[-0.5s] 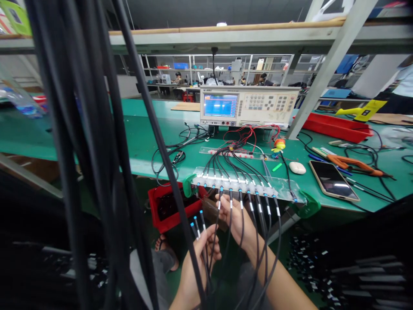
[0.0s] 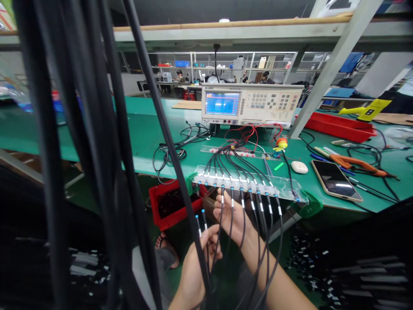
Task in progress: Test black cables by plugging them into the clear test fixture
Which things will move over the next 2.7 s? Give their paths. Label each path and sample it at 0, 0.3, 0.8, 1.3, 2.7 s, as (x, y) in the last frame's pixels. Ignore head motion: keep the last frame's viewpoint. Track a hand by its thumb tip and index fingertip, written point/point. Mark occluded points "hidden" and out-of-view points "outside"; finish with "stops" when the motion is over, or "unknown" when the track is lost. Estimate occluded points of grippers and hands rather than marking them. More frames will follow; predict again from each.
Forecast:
bunch of black cables with blue tips: (204, 244) (199, 245) (192, 246) (192, 244) (180, 247)
black cable with blue tip: hidden (208, 229) (208, 211) (211, 211) (210, 214)
right hand: (224, 191)/(220, 190) (209, 213)/(205, 216) (212, 194)/(207, 195) (214, 190)/(210, 190) (203, 193)/(198, 191)

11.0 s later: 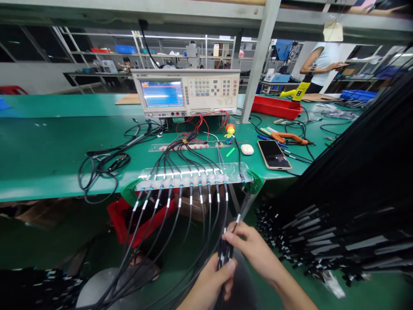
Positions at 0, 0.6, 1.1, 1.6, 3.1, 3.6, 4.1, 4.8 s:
bundle of black cables with grey sleeves: (224, 263) (222, 262) (205, 257) (202, 255) (208, 256) (207, 258) (211, 261) hidden
black cable with grey sleeve: (233, 232) (236, 228) (255, 204) (246, 212) (251, 207) (250, 206) (261, 237) (265, 271)
left hand: (234, 260)/(234, 266) (225, 249)/(232, 261) (212, 231)/(214, 240) (205, 228)/(208, 236) (218, 231)/(218, 233) (214, 230)/(215, 229) (219, 238)/(221, 240) unknown
right hand: (226, 232)/(225, 242) (235, 220)/(229, 210) (262, 192)/(250, 189) (242, 191)/(243, 201) (250, 183)/(239, 189) (244, 178)/(238, 188) (242, 199)/(244, 217) (278, 250)/(282, 252)

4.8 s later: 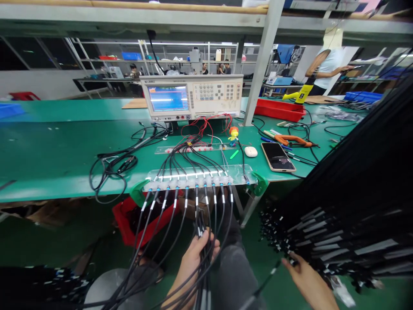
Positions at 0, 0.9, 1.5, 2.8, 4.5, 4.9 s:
bundle of black cables with grey sleeves: hidden (224, 249) (224, 245) (227, 246) (234, 248) (222, 241)
black cable with grey sleeve: hidden (246, 234) (254, 213) (253, 205) hidden hidden
black cable with grey sleeve: hidden hidden hidden hidden (241, 224) (249, 211)
right hand: (284, 253)/(288, 255) (251, 218)/(247, 228) (259, 195)/(252, 199) (250, 184)/(247, 186) (241, 216)/(237, 220) (251, 190)/(244, 195)

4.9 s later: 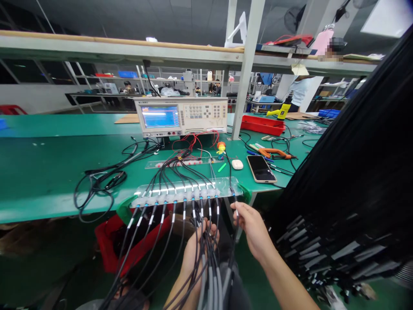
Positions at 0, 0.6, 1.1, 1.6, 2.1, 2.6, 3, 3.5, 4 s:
bundle of black cables with grey sleeves: (210, 257) (213, 256) (216, 252) (215, 254) (217, 255) (217, 260) (222, 262) (218, 261) (219, 264)
black cable with grey sleeve: hidden hidden hidden hidden hidden (224, 232) (228, 231) (243, 224) (243, 221)
left hand: (205, 222)/(208, 220) (210, 223)/(212, 219) (212, 221)/(215, 214) (213, 218)/(216, 218) (214, 220)/(218, 220) (220, 227)/(222, 229) (225, 231)/(228, 230) (218, 228)/(221, 226) (219, 230)/(223, 229)
right hand: (236, 202)/(231, 208) (235, 199)/(230, 205) (235, 195)/(231, 202) (236, 193)/(230, 200) (234, 192)/(230, 201) (227, 227)/(227, 231) (227, 209)/(222, 213) (234, 199)/(233, 207) (232, 197)/(232, 203)

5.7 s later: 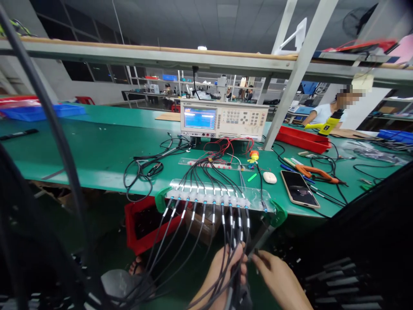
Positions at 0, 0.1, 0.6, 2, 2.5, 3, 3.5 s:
bundle of black cables with grey sleeves: (236, 271) (240, 271) (246, 270) hidden (236, 278) (229, 277) (227, 282)
black cable with grey sleeve: hidden hidden (255, 246) (274, 237) (274, 236) (273, 237) (270, 270)
left hand: (241, 242)/(243, 246) (244, 246)/(248, 249) (252, 251)/(256, 254) unknown
right hand: (252, 252)/(253, 258) (254, 249)/(252, 242) (255, 230)/(247, 233) (267, 210)/(264, 215) (271, 213)/(260, 216) (267, 211)/(261, 217) (257, 234)/(254, 249)

